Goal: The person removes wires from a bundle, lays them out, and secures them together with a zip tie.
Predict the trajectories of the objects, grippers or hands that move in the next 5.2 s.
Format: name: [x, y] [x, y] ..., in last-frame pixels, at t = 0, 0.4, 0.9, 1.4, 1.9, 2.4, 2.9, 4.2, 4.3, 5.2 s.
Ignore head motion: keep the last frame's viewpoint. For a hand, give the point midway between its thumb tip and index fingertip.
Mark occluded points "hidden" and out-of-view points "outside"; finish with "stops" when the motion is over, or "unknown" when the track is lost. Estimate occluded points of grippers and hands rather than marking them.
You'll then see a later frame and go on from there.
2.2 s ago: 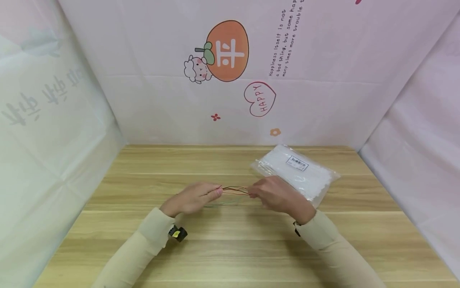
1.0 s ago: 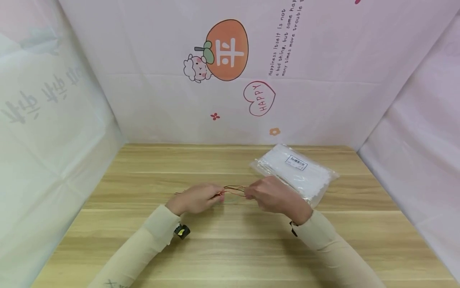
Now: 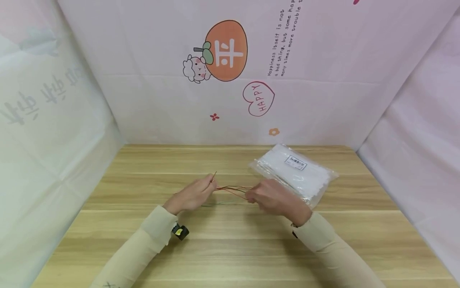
thin orange wire: [233, 192] [233, 193] [236, 196] [237, 197] [238, 194] [238, 193] [240, 193] [244, 189] stops
thin red wire: [213, 178] [211, 180] [215, 192] [217, 193] [218, 192] [218, 191] [220, 192] [219, 195] [219, 195] [197, 195]
thin yellow wire: hidden hidden [210, 191] [213, 194] [212, 193] [211, 189] [212, 189] [201, 190] [199, 190] [173, 188]
thin yellow wire: hidden hidden [210, 191] [213, 194] [212, 193] [211, 189] [212, 189] [201, 190] [199, 190] [173, 188]
left hand: [219, 185] [217, 186] [220, 198] [224, 200] [226, 197] [219, 195] [221, 196] [213, 197] [211, 197] [185, 194]
right hand: [262, 201] [263, 201] [269, 198] [271, 196] [272, 195] [275, 194] [275, 193] [283, 190] [283, 190] [293, 189]

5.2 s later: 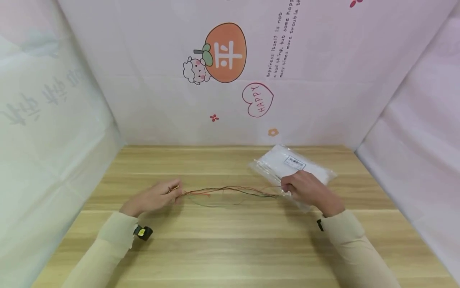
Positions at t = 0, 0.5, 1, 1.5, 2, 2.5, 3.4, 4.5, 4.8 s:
thin orange wire: [244, 188] [243, 187] [236, 189] [235, 188] [233, 188] [232, 186] [229, 187] stops
thin red wire: [197, 194] [190, 205] [190, 219] [190, 219] [190, 219] [190, 219] [190, 219] [190, 219] [198, 224]
thin yellow wire: [174, 188] [177, 193] [176, 206] [179, 216] [178, 214] [178, 214] [178, 214] [183, 215] [186, 221]
thin yellow wire: [174, 188] [175, 195] [174, 208] [178, 218] [178, 217] [177, 215] [177, 215] [183, 216] [186, 221]
left hand: [186, 193] [185, 201] [184, 213] [191, 217] [225, 197] [206, 191] [196, 194] [190, 220] [190, 221]
right hand: [292, 189] [278, 190] [271, 192] [268, 193] [262, 189] [275, 187] [272, 188] [270, 190] [266, 192]

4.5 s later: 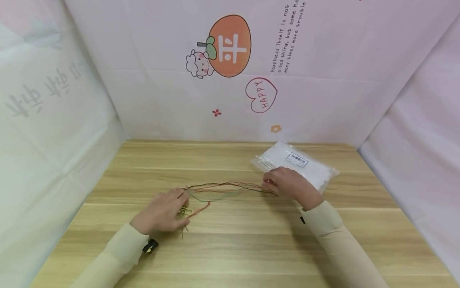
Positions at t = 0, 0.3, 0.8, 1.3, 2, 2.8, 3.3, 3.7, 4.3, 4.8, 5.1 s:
thin red wire: [195, 214] [200, 220] [204, 201] [220, 172] [231, 167] [226, 185] [221, 189] [221, 189] [223, 189] [226, 189] [230, 187]
thin yellow wire: [185, 210] [188, 217] [196, 204] [212, 180] [217, 180] [222, 185] [201, 187] [192, 188] [187, 187] [189, 185] [194, 187]
thin yellow wire: [184, 212] [188, 217] [196, 204] [212, 180] [217, 180] [221, 185] [200, 187] [190, 188] [186, 187] [188, 185] [192, 187]
left hand: [192, 215] [192, 216] [195, 209] [218, 187] [223, 185] [223, 189] [199, 190] [190, 189] [185, 189] [186, 189] [189, 188]
right hand: [272, 187] [268, 189] [262, 193] [237, 199] [245, 198] [234, 188] [247, 195] [255, 192] [266, 192] [269, 192] [274, 191]

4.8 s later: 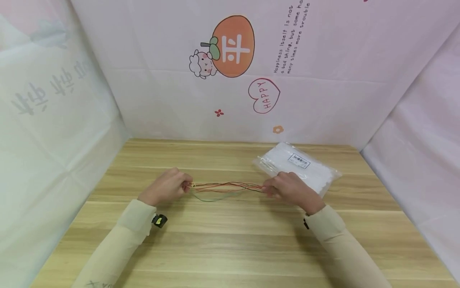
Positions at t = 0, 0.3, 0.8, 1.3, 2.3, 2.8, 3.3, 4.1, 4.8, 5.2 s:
thin yellow wire: [191, 185] [196, 187] [195, 187] [188, 188] [197, 187] [219, 187] [232, 192] [233, 194] [229, 187] [230, 186]
thin yellow wire: [190, 185] [194, 187] [193, 187] [188, 188] [196, 187] [218, 188] hidden hidden hidden hidden
left hand: [188, 188] [191, 187] [192, 188] [186, 190] [201, 194] [222, 194] [236, 196] [227, 194] [204, 192] [197, 191]
right hand: [271, 193] [276, 192] [278, 190] [277, 191] [275, 190] [248, 195] [241, 195] [249, 193] [271, 187] [273, 186]

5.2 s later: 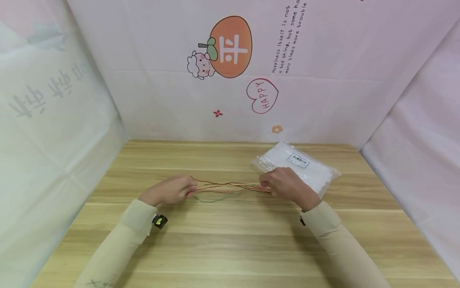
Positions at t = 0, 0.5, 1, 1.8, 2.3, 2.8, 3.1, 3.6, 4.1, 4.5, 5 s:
thin yellow wire: hidden hidden hidden hidden hidden hidden hidden hidden [201, 189] [222, 191] [228, 193]
left hand: [196, 192] [189, 191] [190, 185] [220, 192] [196, 192] [194, 194] [195, 192] [189, 190] [208, 193] [230, 196] [239, 197]
right hand: [272, 186] [280, 184] [279, 185] [267, 189] [280, 185] [275, 189] [273, 189] [271, 190] [266, 186] [239, 192] [236, 194]

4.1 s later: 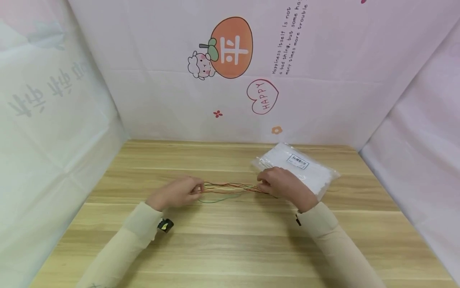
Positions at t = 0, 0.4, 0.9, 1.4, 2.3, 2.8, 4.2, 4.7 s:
thin yellow wire: [201, 189] [222, 191] [228, 193] [231, 189] [232, 189] [231, 189] [227, 188] [226, 189]
left hand: [208, 194] [230, 196] [238, 197] [229, 197] [229, 195] [217, 191] [190, 192] [187, 193]
right hand: [266, 187] [239, 193] [236, 195] [244, 193] [245, 193] [258, 189] [269, 188] [269, 189]

